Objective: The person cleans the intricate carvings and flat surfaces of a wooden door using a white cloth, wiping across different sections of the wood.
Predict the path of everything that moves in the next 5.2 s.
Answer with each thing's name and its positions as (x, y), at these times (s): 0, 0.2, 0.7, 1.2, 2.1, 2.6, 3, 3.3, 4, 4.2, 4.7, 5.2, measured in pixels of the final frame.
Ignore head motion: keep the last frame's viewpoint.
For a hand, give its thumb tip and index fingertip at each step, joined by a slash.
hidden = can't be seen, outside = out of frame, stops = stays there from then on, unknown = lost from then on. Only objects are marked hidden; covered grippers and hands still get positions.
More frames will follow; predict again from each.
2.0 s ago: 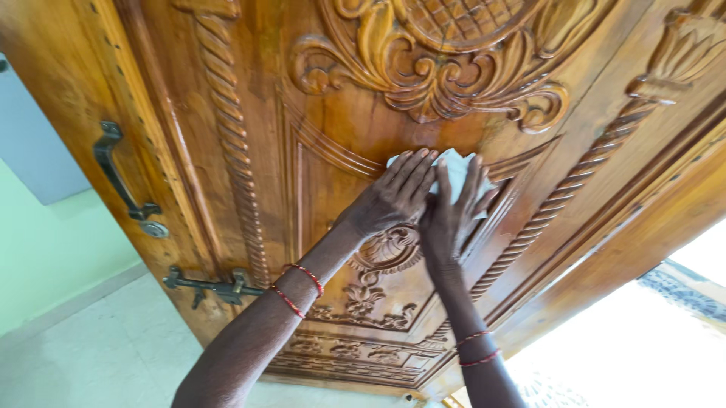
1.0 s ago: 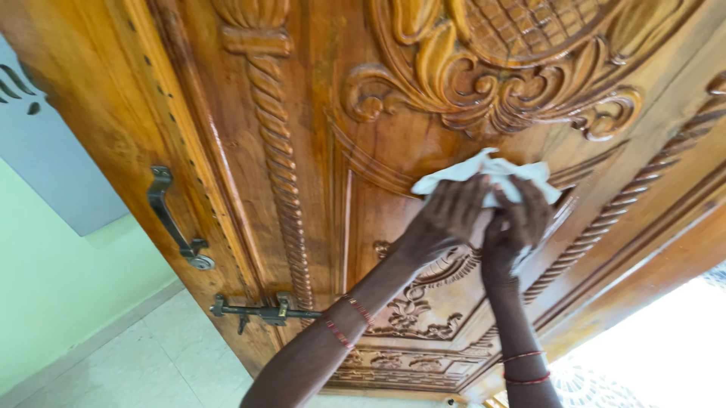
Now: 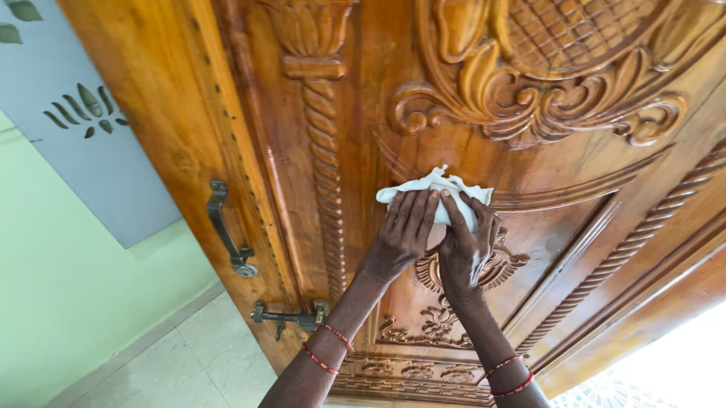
white cloth: (437, 196) (399, 176) (402, 180) (495, 208) (694, 195) (628, 266) (628, 247) (652, 229) (595, 295) (593, 278) (604, 266) (562, 302)
left hand: (424, 217)/(431, 193) (395, 198)/(391, 174) (395, 205)/(383, 177) (479, 234)/(481, 207) (673, 225)/(697, 189) (618, 293)/(634, 266) (626, 273)/(643, 243) (650, 262)/(670, 229) (589, 325)/(603, 296) (594, 305)/(609, 278) (595, 292)/(600, 266) (551, 326)/(562, 304)
right hand: (456, 223)/(447, 196) (423, 200)/(402, 172) (406, 205)/(397, 178) (504, 232)/(497, 207) (681, 229)/(706, 191) (606, 291)/(636, 267) (625, 281)/(652, 247) (644, 263)/(681, 230) (575, 313)/(602, 290) (583, 301)/(618, 278) (597, 269)/(621, 259) (550, 319)/(579, 305)

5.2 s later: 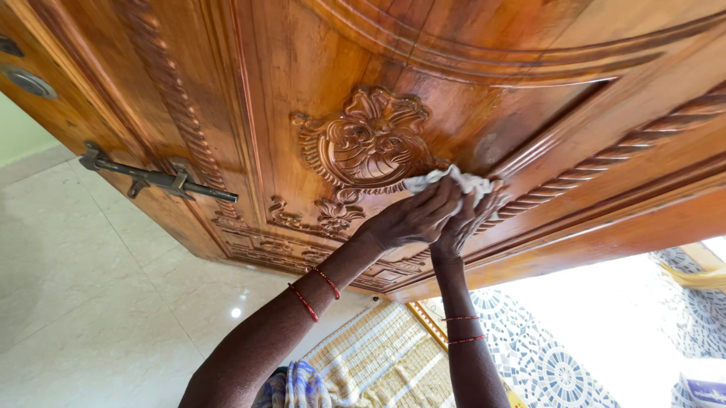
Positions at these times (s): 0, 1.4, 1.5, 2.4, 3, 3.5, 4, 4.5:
white cloth: (456, 185) (517, 194) (549, 181) (650, 148) (542, 206) (566, 115) (474, 160) (485, 122)
left hand: (434, 207)/(453, 184) (492, 213)/(492, 195) (524, 200)/(532, 175) (616, 170)/(643, 132) (514, 229)/(536, 199) (518, 127)/(529, 110) (441, 173)/(463, 158) (456, 144)/(464, 129)
right hand: (439, 202)/(472, 192) (514, 215)/(513, 195) (541, 206)/(542, 182) (631, 168)/(646, 156) (526, 219)/(546, 210) (547, 161)/(567, 128) (463, 181)/(480, 167) (468, 150)/(479, 141)

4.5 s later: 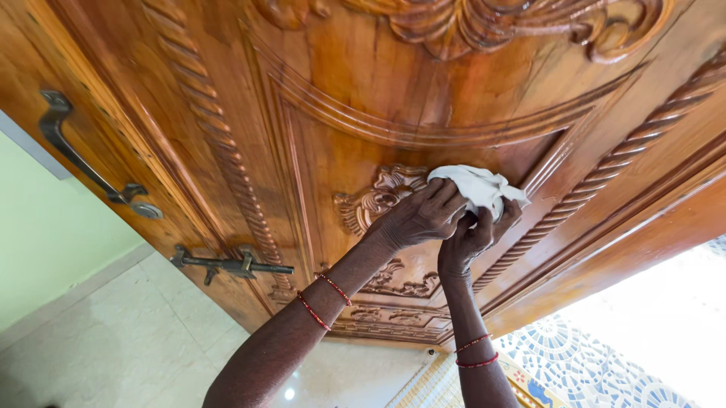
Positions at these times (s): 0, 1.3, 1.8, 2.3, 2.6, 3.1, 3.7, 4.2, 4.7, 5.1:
white cloth: (476, 188) (335, 169) (320, 212) (284, 200) (289, 234) (322, 263) (387, 241) (378, 272) (341, 270) (332, 284)
left hand: (457, 211)/(460, 198) (326, 196)/(321, 178) (305, 235)/(303, 222) (275, 222)/(270, 209) (278, 256)/(271, 237) (303, 291)/(300, 283) (376, 263)/(374, 246) (366, 291)/(366, 275) (326, 291)/(325, 277) (319, 298)/(319, 281)
right hand: (470, 211)/(476, 203) (341, 193)/(328, 172) (331, 225)/(312, 213) (272, 215)/(281, 205) (287, 246)/(291, 242) (324, 281)/(317, 272) (389, 251)/(386, 240) (370, 279)/(382, 271) (334, 274)/(345, 270) (329, 286)/(336, 281)

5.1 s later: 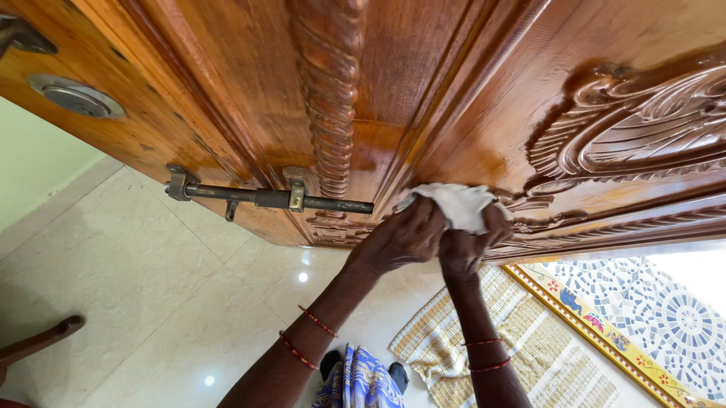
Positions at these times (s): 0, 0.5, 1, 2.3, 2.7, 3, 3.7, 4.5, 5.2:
white cloth: (456, 205) (441, 206) (460, 186) (581, 200) (617, 196) (610, 196) (507, 195) (446, 104) outside
left hand: (439, 225)/(443, 202) (426, 233)/(424, 205) (437, 212)/(434, 196) (563, 228)/(577, 207) (594, 222)/(601, 201) (579, 225)/(587, 204) (495, 225)/(506, 206) (407, 127)/(417, 104) outside
right hand: (442, 207)/(458, 201) (414, 204)/(433, 197) (440, 194)/(452, 187) (584, 205)/(609, 196) (600, 194)/(638, 192) (610, 196)/(634, 188) (497, 204)/(531, 194) (448, 118)/(447, 93) outside

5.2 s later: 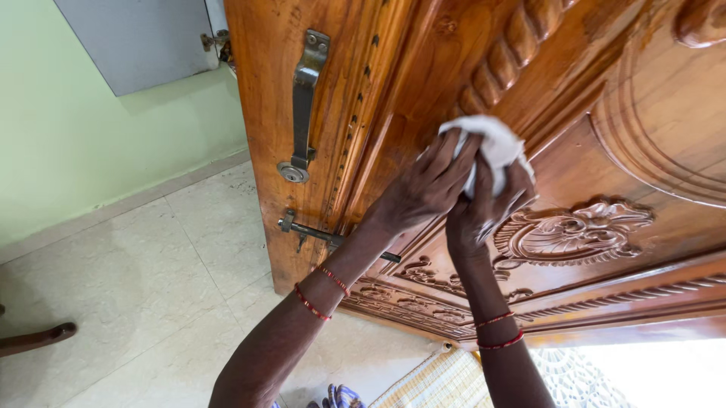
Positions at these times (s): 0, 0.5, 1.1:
white cloth: (488, 148) (470, 172) (404, 207)
left hand: (463, 168)/(470, 141) (444, 189)/(446, 165) (387, 223)/(381, 213)
right hand: (461, 166)/(480, 153) (446, 187)/(463, 170) (389, 219)/(395, 207)

